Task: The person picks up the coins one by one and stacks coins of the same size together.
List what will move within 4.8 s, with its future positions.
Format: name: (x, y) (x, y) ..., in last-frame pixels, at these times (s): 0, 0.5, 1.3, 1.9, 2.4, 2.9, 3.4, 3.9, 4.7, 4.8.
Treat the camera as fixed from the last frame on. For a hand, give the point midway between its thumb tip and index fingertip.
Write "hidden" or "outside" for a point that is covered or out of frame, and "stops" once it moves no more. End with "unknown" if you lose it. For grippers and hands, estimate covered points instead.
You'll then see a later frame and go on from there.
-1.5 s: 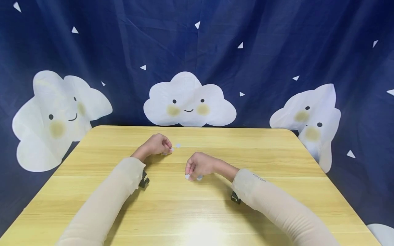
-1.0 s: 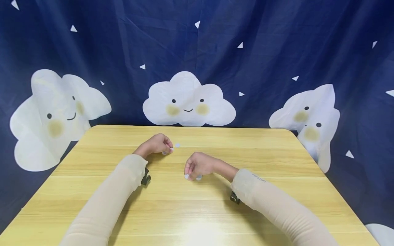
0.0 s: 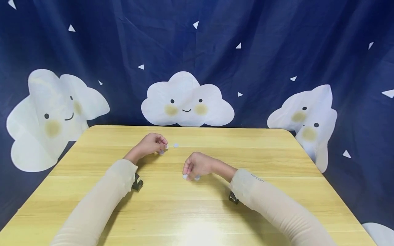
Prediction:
small silver coin: (166, 146) (165, 148) (176, 167) (181, 175) (183, 177) stops
left hand: (164, 146) (162, 148) (172, 167) (178, 175) (180, 178) (179, 176) (178, 180) stops

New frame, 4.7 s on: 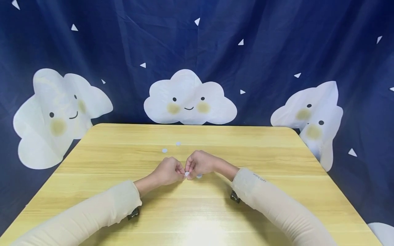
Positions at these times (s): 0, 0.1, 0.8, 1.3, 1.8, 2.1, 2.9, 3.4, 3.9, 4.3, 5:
medium silver coin: (164, 150) (164, 150) (164, 150) (164, 150) (164, 151) (164, 152) (166, 165) (168, 171) stops
left hand: (182, 178) (182, 178) (165, 152) (161, 145) (163, 150) (163, 153) (164, 166) (165, 173) stops
right hand: (187, 177) (187, 177) (186, 177) (186, 177) (186, 177) (186, 177) (186, 177) (186, 177) (186, 176) (183, 169) (179, 147)

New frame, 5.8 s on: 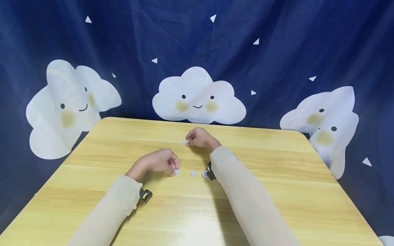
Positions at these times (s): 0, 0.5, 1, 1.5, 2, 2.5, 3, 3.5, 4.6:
medium silver coin: (185, 141) (185, 141) (183, 143) (187, 145) (185, 161) (182, 167) (178, 170) stops
right hand: (185, 142) (184, 143) (184, 143) (187, 145) (185, 159) (181, 166) (179, 168) (178, 169) (177, 173)

